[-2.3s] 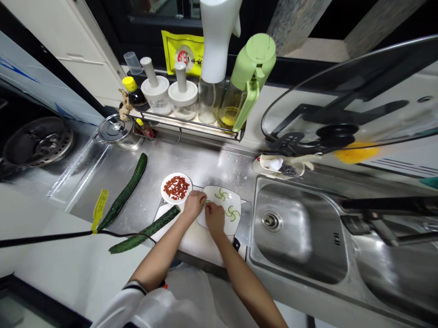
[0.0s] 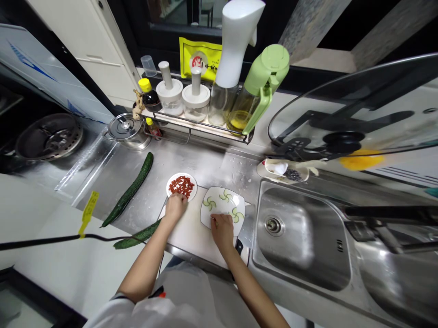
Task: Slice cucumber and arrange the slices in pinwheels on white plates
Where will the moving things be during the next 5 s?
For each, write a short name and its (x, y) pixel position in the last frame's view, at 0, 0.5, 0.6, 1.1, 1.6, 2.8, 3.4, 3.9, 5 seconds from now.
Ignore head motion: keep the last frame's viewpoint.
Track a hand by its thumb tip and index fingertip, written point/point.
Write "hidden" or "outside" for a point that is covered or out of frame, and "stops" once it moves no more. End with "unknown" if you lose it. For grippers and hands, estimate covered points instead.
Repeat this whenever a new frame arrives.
left hand: (184, 198)/(186, 201) (205, 205)/(207, 206) (207, 205)/(208, 207) (208, 205)/(209, 207) (207, 205)/(208, 205) (184, 198)/(185, 199) (216, 198)/(219, 197) (224, 197)/(225, 198) (224, 196)/(226, 196)
right hand: (214, 218)/(211, 217) (217, 215)/(213, 212) (216, 213)/(212, 210) (215, 210)/(211, 203) (214, 210)/(211, 203) (215, 215)/(211, 210) (228, 211)/(224, 206) (232, 205)/(228, 197) (230, 205)/(228, 196)

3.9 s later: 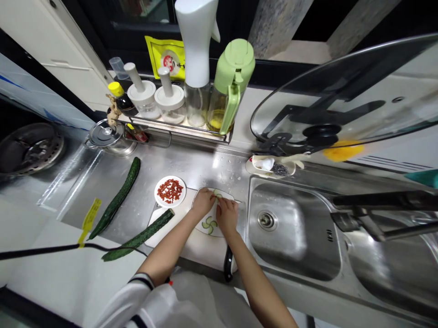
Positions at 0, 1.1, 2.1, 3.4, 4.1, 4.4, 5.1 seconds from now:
left hand: (213, 197)/(214, 198) (213, 196)/(215, 197) (163, 202)/(164, 202) (163, 199)/(165, 200) (220, 216)/(224, 216) (225, 217)/(225, 215) (225, 216)/(225, 216)
right hand: (221, 205)/(217, 197) (219, 205)/(217, 196) (214, 214)/(211, 209) (217, 217)/(213, 213) (234, 223)/(230, 217) stops

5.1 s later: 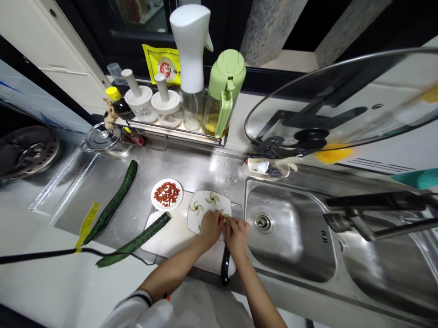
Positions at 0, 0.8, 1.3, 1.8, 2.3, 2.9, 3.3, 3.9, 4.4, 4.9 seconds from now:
left hand: (221, 219)/(221, 219) (221, 219)/(221, 219) (219, 219)/(220, 217) (162, 206)/(164, 204) (161, 206)/(162, 205) (201, 227)/(203, 228) stops
right hand: (229, 224)/(225, 218) (228, 223)/(224, 217) (228, 223)/(224, 217) (226, 222)/(223, 216) (223, 222)/(220, 216) (220, 230)/(215, 224) (213, 235)/(207, 229) stops

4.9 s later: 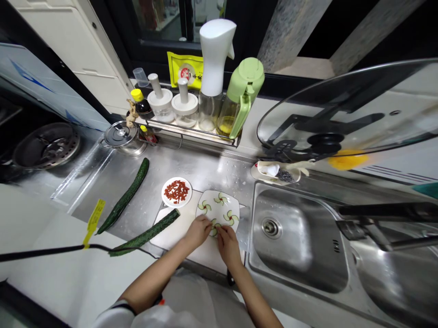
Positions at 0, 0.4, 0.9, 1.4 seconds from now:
left hand: (211, 225)/(213, 228) (198, 221)/(199, 213) (202, 224)/(199, 214) (203, 224)/(200, 214)
right hand: (220, 233)/(215, 227) (228, 236)/(223, 228) (235, 232)/(234, 227) (236, 229)/(234, 227)

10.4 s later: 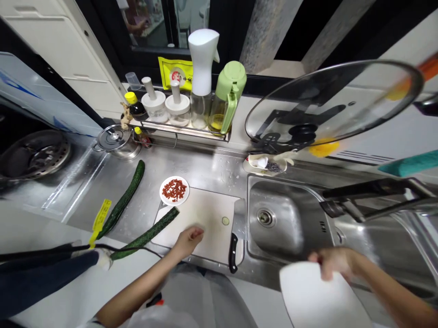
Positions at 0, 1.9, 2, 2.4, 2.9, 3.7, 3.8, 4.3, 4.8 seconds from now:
empty white square plate: (320, 299) (218, 177) stops
cucumber with cut end: (147, 236) (147, 236) (147, 236) (146, 236) (163, 233) (179, 233) stops
black-handled knife: (235, 237) (235, 237) (235, 237) (237, 233) (242, 237) (219, 232) (218, 230) (219, 227) (220, 241)
left hand: (204, 235)/(203, 234) (194, 224)/(195, 224) (189, 222)/(190, 220) (172, 218)/(168, 210) (187, 225)/(192, 213) (207, 229)/(210, 216) (207, 229)/(209, 214) (212, 226)/(216, 223) (211, 227)/(216, 223)
right hand: (314, 236)/(311, 235) (227, 185)/(235, 182) (227, 185)/(237, 181) (231, 231)/(241, 227) (238, 241)/(242, 236) (225, 245)/(221, 238) (226, 245)/(222, 238) (226, 241)/(219, 230) (238, 271)/(224, 252)

